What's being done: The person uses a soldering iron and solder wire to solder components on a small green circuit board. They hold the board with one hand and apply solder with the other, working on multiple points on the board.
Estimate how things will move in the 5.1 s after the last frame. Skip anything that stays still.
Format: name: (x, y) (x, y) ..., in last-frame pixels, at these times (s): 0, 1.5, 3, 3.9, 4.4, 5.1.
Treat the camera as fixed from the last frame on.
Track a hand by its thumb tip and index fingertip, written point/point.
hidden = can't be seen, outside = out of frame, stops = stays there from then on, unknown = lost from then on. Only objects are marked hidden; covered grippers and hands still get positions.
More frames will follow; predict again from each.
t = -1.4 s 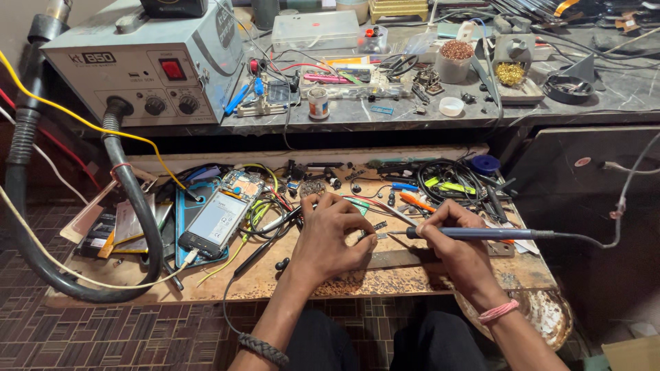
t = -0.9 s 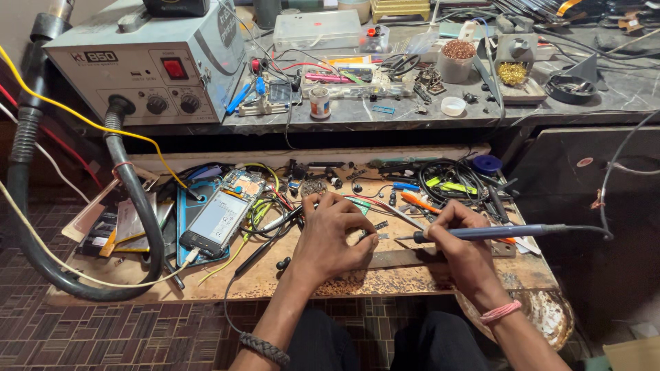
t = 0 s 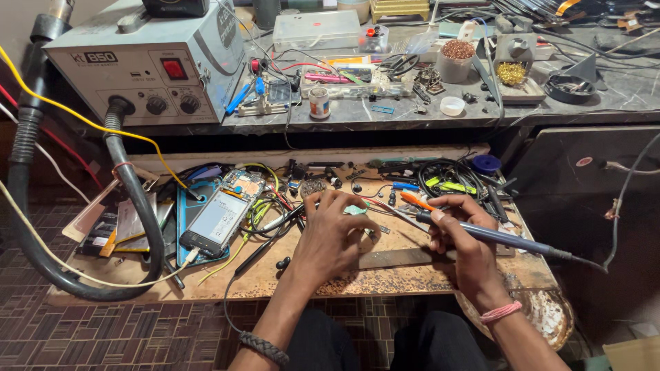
blue-grey soldering iron: (485, 234) (465, 229) (465, 228) (468, 233) (458, 236) (450, 239)
white solder wire spool: hidden hidden hidden hidden (330, 208) (347, 217)
left hand: (367, 240)/(374, 235) (370, 234)/(365, 229) (372, 234)/(364, 231) (325, 202)/(325, 185) (338, 215)/(329, 204) (378, 230)/(340, 221)
right hand: (437, 213)/(429, 206) (412, 222)/(416, 233) (414, 220)/(418, 233) (419, 210)/(413, 199) (412, 216)/(404, 203) (404, 223)/(397, 206)

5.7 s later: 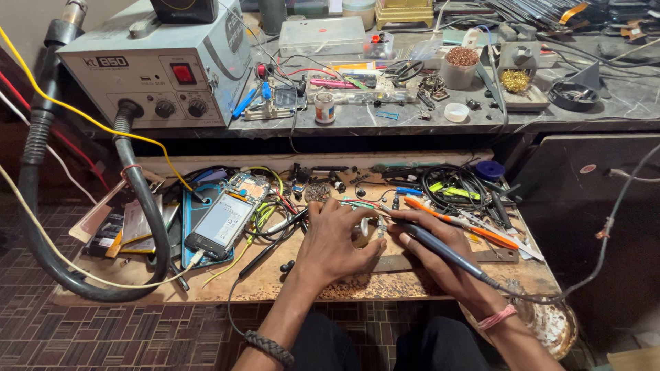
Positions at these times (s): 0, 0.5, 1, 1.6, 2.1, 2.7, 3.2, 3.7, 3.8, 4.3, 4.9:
blue-grey soldering iron: (441, 249) (448, 246) (448, 247) (452, 244) (447, 250) (474, 240) (484, 238) (471, 240) stops
white solder wire spool: (367, 229) (349, 205) (368, 214) (384, 238) (384, 237) (362, 219) (366, 223) (370, 227) (370, 227) (369, 220) (366, 219)
left hand: (382, 244)/(373, 220) (354, 224)/(349, 213) (359, 225)/(366, 216) (372, 247)/(380, 230) (372, 246)/(378, 231) (359, 227)/(360, 218) (360, 234)/(363, 221) (361, 239)/(368, 224) (360, 237)/(367, 222) (385, 248)/(370, 218) (374, 233)/(366, 212)
right hand: (401, 236)/(393, 214) (403, 237)/(401, 207) (399, 243)/(399, 210) (402, 242)/(401, 211) (397, 245)/(395, 219) (424, 224)/(425, 216) (428, 223)/(428, 228) (415, 227)/(416, 225) stops

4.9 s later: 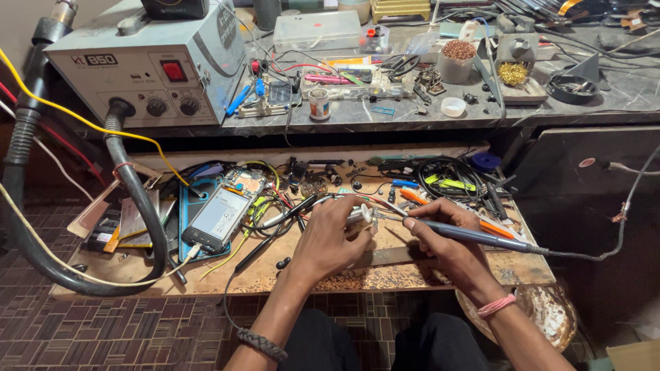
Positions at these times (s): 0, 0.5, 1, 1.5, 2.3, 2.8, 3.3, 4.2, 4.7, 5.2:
left hand: (370, 229)/(362, 208) (358, 227)/(356, 216) (355, 232)/(357, 217) (355, 238)/(355, 225) (352, 239)/(352, 227) stops
right hand: (407, 223)/(410, 220) (405, 228)/(405, 224) (403, 232)/(404, 228) (400, 235)/(401, 230) (396, 235)/(398, 231) (397, 234)/(399, 230) stops

